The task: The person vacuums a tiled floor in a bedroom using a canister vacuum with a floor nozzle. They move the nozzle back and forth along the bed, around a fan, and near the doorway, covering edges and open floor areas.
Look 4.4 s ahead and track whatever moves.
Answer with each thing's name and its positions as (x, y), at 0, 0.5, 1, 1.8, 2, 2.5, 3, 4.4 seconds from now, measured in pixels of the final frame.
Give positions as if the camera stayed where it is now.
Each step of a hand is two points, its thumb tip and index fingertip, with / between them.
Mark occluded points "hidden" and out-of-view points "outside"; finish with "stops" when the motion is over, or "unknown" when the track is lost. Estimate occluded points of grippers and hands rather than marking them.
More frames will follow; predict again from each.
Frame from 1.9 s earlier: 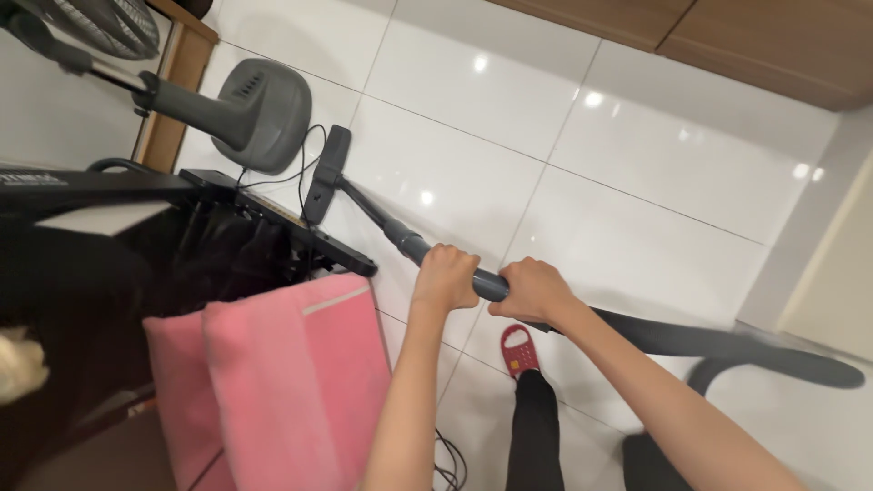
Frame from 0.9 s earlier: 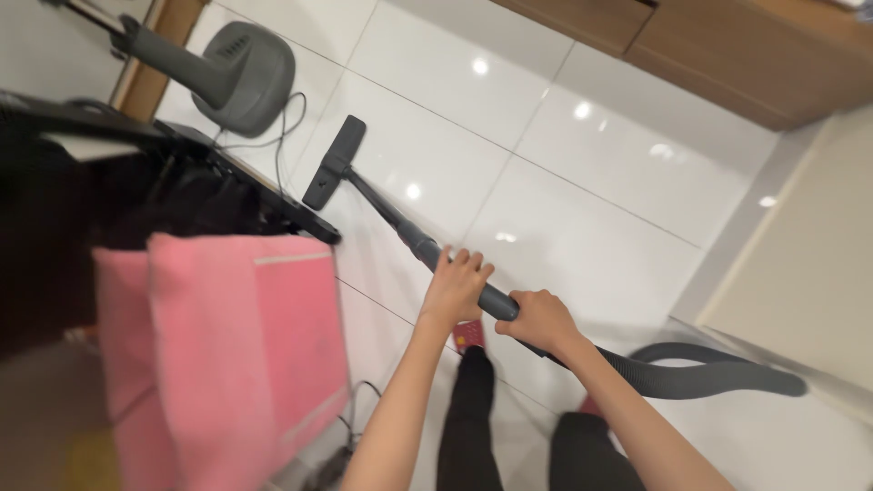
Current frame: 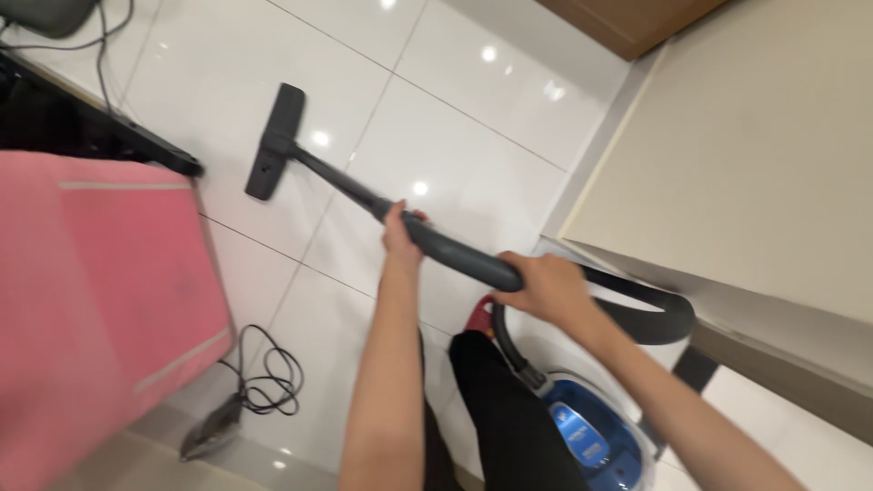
vacuum cleaner with grey wand, hose and floor nozzle: (389, 213) (312, 178) (396, 249) (418, 242) (359, 210) (299, 137) (371, 200) (421, 120)
left hand: (408, 200)/(407, 213) (317, 160)/(332, 172) (415, 242)/(405, 251) (438, 238)/(432, 245) (383, 209)/(377, 219) (315, 136)/(320, 151) (390, 199)/(395, 208) (352, 187)/(360, 192)
right hand: (496, 297)/(500, 261) (425, 229)/(414, 193) (493, 347)/(502, 320) (499, 353)/(517, 340) (423, 321)/(445, 315) (342, 219)/(356, 206) (422, 293)/(441, 286) (430, 199)/(442, 206)

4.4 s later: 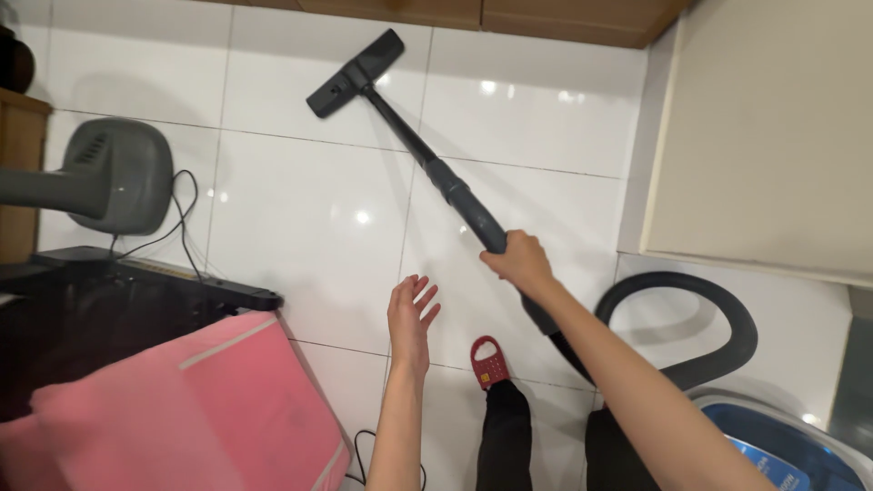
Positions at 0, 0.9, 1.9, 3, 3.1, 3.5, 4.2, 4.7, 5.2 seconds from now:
vacuum cleaner with grey wand, hose and floor nozzle: (450, 185) (690, 344) (483, 361) (745, 409) (768, 415) outside (578, 429) (587, 442) (829, 474)
left hand: (408, 278)/(416, 276) (714, 391)/(753, 351) (510, 396)/(519, 366) (798, 448)/(796, 409) (831, 459)/(830, 420) outside (608, 447)/(609, 417) (615, 456)/(615, 428) outside
right hand: (484, 257)/(499, 259) (848, 472)/(867, 464) (586, 431)/(587, 409) outside outside outside (702, 469)/(694, 451) outside/(715, 479) outside

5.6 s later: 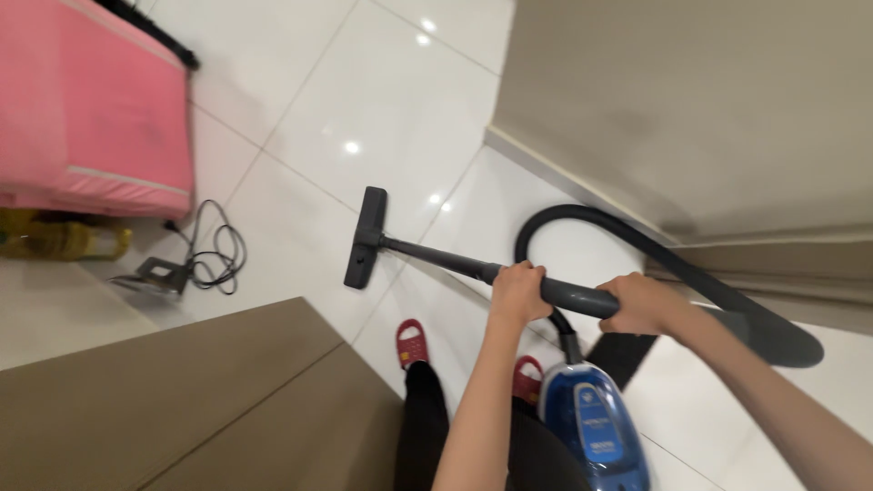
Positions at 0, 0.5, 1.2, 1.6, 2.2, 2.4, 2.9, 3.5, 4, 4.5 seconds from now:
vacuum cleaner with grey wand, hose and floor nozzle: (492, 274) (361, 251) (408, 270) (397, 276) (306, 293) (272, 285) (231, 297) (341, 286) (306, 262) (226, 215)
left hand: (538, 306)/(542, 280) (396, 287)/(404, 263) (452, 306)/(456, 283) (445, 302)/(447, 279) (338, 328)/(350, 306) (291, 320)/(309, 296) (246, 336)/(263, 312) (387, 317)/(388, 292) (351, 285)/(358, 262) (280, 233)/(281, 207)
right hand: (603, 322)/(605, 316) (431, 303)/(441, 298) (490, 332)/(502, 321) (493, 317)/(496, 303) (369, 338)/(379, 334) (326, 333)/(339, 329) (279, 357)/(296, 343) (422, 323)/(425, 319) (379, 282)/(385, 276) (292, 214)/(305, 204)

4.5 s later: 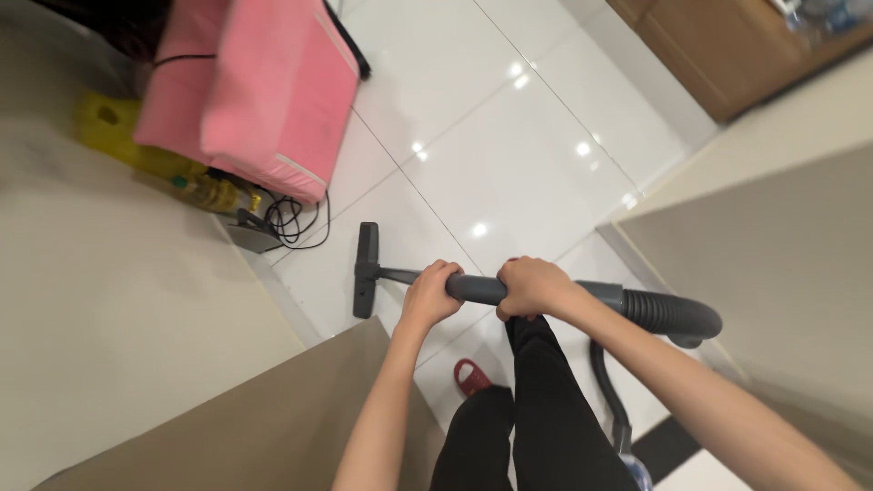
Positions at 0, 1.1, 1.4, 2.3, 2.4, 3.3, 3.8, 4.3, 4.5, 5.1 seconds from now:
vacuum cleaner with grey wand, hose and floor nozzle: (430, 281) (332, 156) (316, 136) (362, 177) (360, 194) (371, 223) (385, 229) (403, 223) (407, 221) (432, 199)
brown wooden door: (286, 430) outside outside outside stops
left hand: (458, 303)/(463, 280) (298, 412)/(305, 420) (333, 396)/(332, 405) (428, 285)/(421, 295) (412, 270)/(398, 276) (417, 205)/(401, 185) (430, 208)/(422, 197) (444, 205)/(441, 195) (448, 203)/(442, 192) (474, 179)/(471, 170)
right hand: (507, 315)/(512, 306) (384, 125)/(389, 115) (375, 95)/(379, 87) (405, 154)/(405, 144) (406, 173)/(405, 164) (419, 190)/(426, 179) (434, 196)/(443, 188) (453, 187)/(456, 186) (457, 184)/(457, 184) (493, 172)/(486, 167)

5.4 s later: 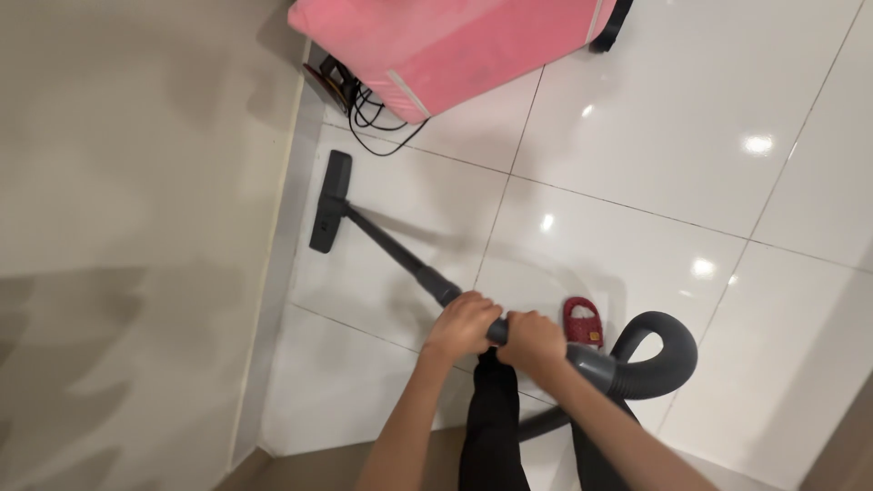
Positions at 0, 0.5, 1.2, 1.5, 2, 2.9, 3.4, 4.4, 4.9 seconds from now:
vacuum cleaner with grey wand, hose and floor nozzle: (439, 286) (433, 277) (410, 251) (414, 267) (470, 287) (485, 326) (453, 319) (469, 347) (450, 309)
left hand: (483, 334)/(493, 322) (473, 320)/(484, 305) (439, 295)/(452, 273) (448, 307)/(461, 296) (505, 329)/(518, 309) (539, 361)/(544, 340) (518, 344)/(515, 330) (526, 390)/(526, 380) (497, 358)/(503, 341)
right hand: (497, 346)/(512, 329) (492, 332)/(504, 311) (468, 303)/(472, 288) (474, 319)/(476, 307) (537, 344)/(536, 323) (570, 363)/(568, 336) (537, 353)/(541, 325) (548, 397)/(557, 381) (510, 363)/(514, 340)

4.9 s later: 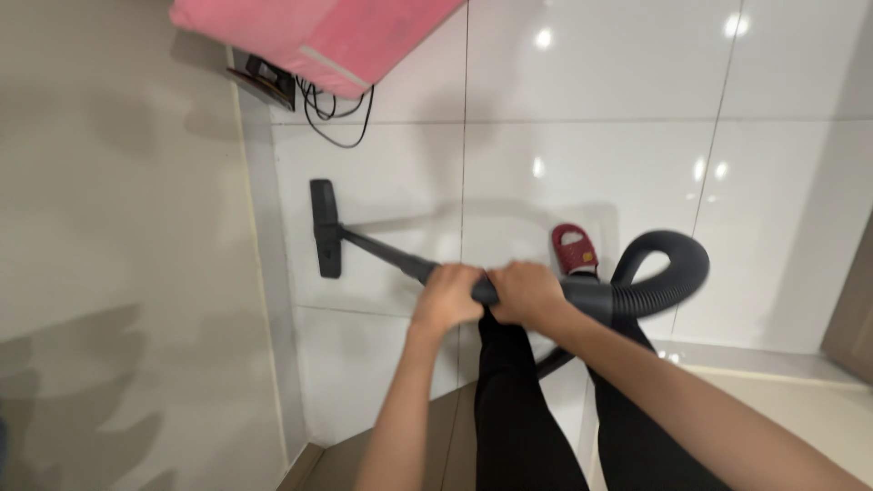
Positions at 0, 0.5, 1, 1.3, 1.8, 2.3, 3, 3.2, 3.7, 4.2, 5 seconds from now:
vacuum cleaner with grey wand, hose and floor nozzle: (423, 270) (372, 274) (441, 274) (492, 258) (548, 248) (470, 260) (436, 297) (463, 292) (464, 309) (388, 355) (421, 344)
left hand: (477, 303)/(480, 287) (416, 305)/(422, 287) (494, 304)/(505, 278) (528, 294)/(525, 254) (569, 271)/(567, 242) (493, 278)/(491, 256) (456, 317)/(458, 293) (478, 313)/(479, 291) (487, 324)/(484, 303) (402, 371)/(405, 349) (443, 353)/(439, 336)
right hand: (493, 305)/(494, 283) (436, 302)/(441, 290) (521, 311)/(528, 294) (609, 306)/(614, 289) (688, 271)/(693, 251) (581, 278)/(582, 260) (531, 327)/(538, 314) (567, 328)/(572, 309) (572, 315)/(566, 298) (465, 373)/(466, 362) (506, 363)/(505, 340)

